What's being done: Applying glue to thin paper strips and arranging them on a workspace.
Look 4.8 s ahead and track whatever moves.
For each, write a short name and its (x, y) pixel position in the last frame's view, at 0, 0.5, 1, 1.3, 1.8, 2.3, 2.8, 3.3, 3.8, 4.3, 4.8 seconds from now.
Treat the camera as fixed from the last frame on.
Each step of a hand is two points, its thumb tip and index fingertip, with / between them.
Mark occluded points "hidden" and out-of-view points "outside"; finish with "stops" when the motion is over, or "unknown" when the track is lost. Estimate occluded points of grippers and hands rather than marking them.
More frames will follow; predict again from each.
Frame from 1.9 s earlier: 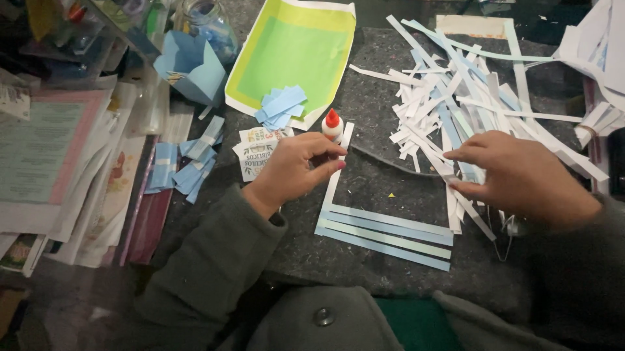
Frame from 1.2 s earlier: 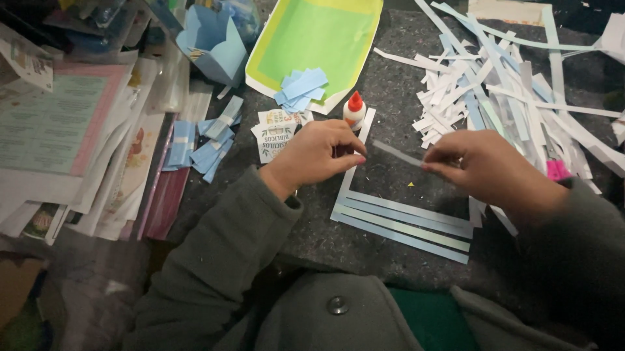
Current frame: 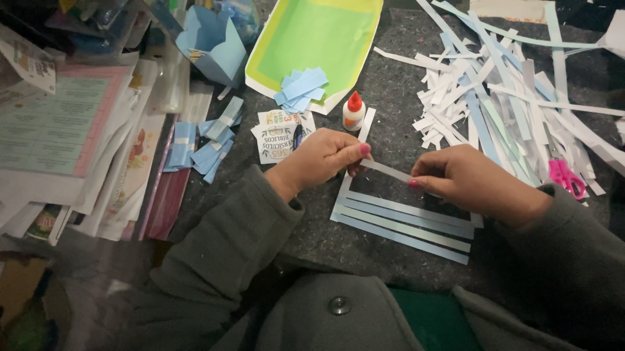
white paper strip: (415, 181) (420, 173) (425, 173) (420, 176) (401, 193) (398, 195) (393, 187) (395, 180) (395, 172) (398, 159) (412, 184)
short pale blue paper strip: (410, 210) (410, 210) (407, 211) (407, 210) (407, 202) (407, 194) (407, 184) (410, 177) (437, 175) (463, 173) (466, 177)
left hand: (367, 153)/(362, 168) (363, 150)/(360, 157) (363, 152)/(360, 158) (359, 164)/(357, 169) (343, 213)/(342, 215) (339, 211)/(334, 215) (341, 209)/(335, 213) (342, 207)/(337, 211) (345, 185)/(349, 188) (339, 155)/(337, 163) (359, 178)/(361, 182)
right hand: (408, 184)/(415, 188) (421, 197)/(424, 189) (407, 224)/(420, 217) (408, 221)/(417, 213) (410, 215)/(416, 210) (411, 207)/(417, 204) (414, 195)/(417, 195) (415, 188)/(418, 188) (444, 185)/(452, 187) (479, 174)/(485, 180) (432, 179)/(422, 156)

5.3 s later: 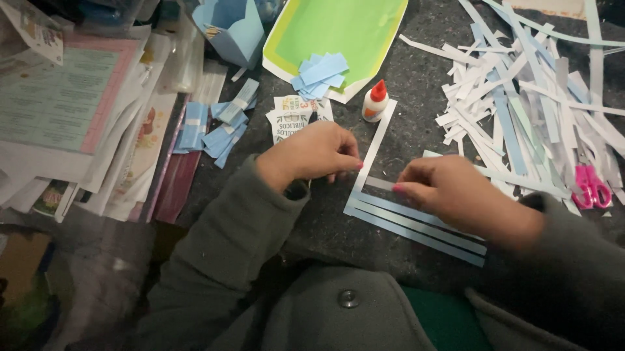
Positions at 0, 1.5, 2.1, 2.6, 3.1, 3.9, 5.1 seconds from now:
white paper strip: (422, 195) (417, 209) (419, 211) (423, 219) (424, 211) (429, 208) (431, 208)
left hand: (360, 166)/(355, 170) (356, 187)/(345, 178) (358, 188)/(344, 179) (358, 186)/(344, 177) (359, 187)/(344, 178) (364, 189)/(342, 179) (365, 193)/(342, 180)
right hand: (395, 192)/(397, 194) (377, 193)/(385, 205) (386, 197)/(396, 205) (429, 223)/(432, 222) (446, 216)/(450, 228) (445, 219)/(457, 231) (447, 217)/(464, 234)

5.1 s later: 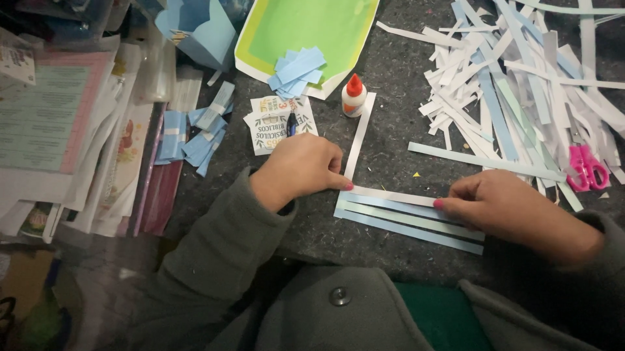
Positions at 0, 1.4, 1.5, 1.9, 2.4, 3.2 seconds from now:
short pale blue paper strip: (485, 163) (460, 159) (460, 159) (451, 169) (457, 162) (525, 108)
left hand: (348, 189)/(325, 178) (346, 153)/(338, 160) (346, 152)/(338, 159) (346, 151)/(337, 158) (346, 147)/(339, 156) (346, 146)/(341, 151)
right hand: (435, 207)/(454, 223) (450, 167)/(454, 160) (450, 168)/(454, 163) (440, 178)/(448, 175) (453, 160)/(452, 163) (523, 111)/(524, 107)

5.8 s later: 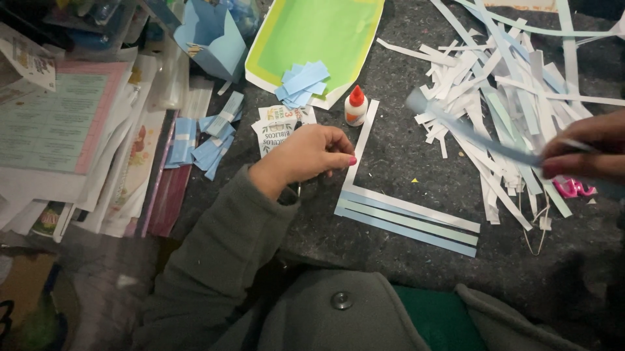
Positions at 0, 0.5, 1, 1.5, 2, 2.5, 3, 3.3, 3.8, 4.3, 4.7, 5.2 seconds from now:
short pale blue paper strip: (581, 147) (497, 157) (501, 150) (499, 130) (433, 149) (436, 145) (439, 146) (438, 145) (439, 146) (439, 146) (441, 144) (435, 153)
long blue paper strip: (493, 146) (454, 168) (458, 169) (453, 166) stops
left hand: (353, 160)/(352, 159) (349, 161)/(345, 161) (357, 142)/(336, 171) (354, 128)/(344, 159) (349, 124)/(345, 157) (349, 127)/(346, 156) stops
right hand: (540, 164)/(538, 163) (479, 169)/(489, 171) (479, 171)/(494, 165) (470, 157)/(477, 157) (416, 169)/(430, 159) (418, 167)/(423, 163) (421, 166)/(424, 167) (420, 166)/(424, 167) (423, 165)/(425, 166) (423, 164)/(426, 166) (419, 171)/(433, 158) (434, 159)/(428, 143)

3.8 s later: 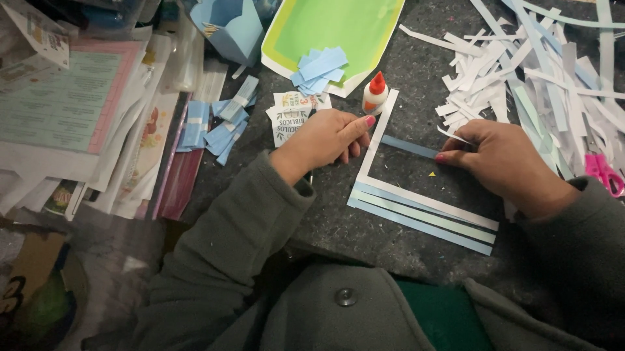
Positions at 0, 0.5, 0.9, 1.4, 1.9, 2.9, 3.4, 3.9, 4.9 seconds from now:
short pale blue paper strip: (461, 139) (461, 140) (464, 137) (456, 146) outside (597, 34) (590, 23) outside (537, 148)
long blue paper strip: (547, 41) (547, 41) (547, 41) (547, 41) (547, 41) (547, 41) (562, 33) outside (467, 160)
left hand: (369, 120)/(364, 148) (368, 120)/(363, 148) (370, 119)/(364, 147) (370, 120)/(363, 147) (369, 116)/(365, 141) (377, 127)/(367, 143) (375, 128)/(363, 145) (377, 132)/(367, 142) (375, 132)/(376, 140)
right hand: (443, 158)/(445, 160) (443, 158)/(446, 160) (439, 165)/(454, 151) (456, 153)/(449, 136) outside (581, 46)/(586, 42) (559, 40)/(566, 41) outside (512, 166)/(517, 171)

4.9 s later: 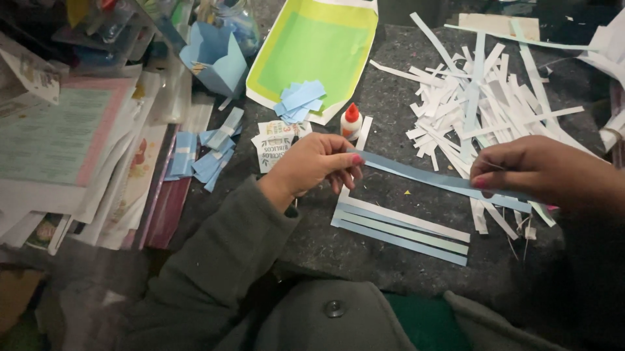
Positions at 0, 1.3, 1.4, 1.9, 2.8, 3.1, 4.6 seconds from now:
short pale blue paper strip: (498, 168) (400, 179) (391, 179) (386, 181) (385, 180) (386, 180) (471, 202)
long blue paper strip: (439, 179) (418, 204) (415, 207) (417, 213) (418, 215) (419, 215) (433, 212)
left hand: (357, 156)/(358, 164) (345, 176)/(342, 178) (345, 180)/(341, 180) (341, 183)/(341, 182) (348, 190)/(340, 182) stops
right hand: (479, 184)/(484, 188) (382, 193)/(387, 201) (376, 194)/(381, 203) (375, 195)/(378, 205) (380, 195)/(379, 206) (378, 197)/(381, 207) (467, 230)/(468, 218)

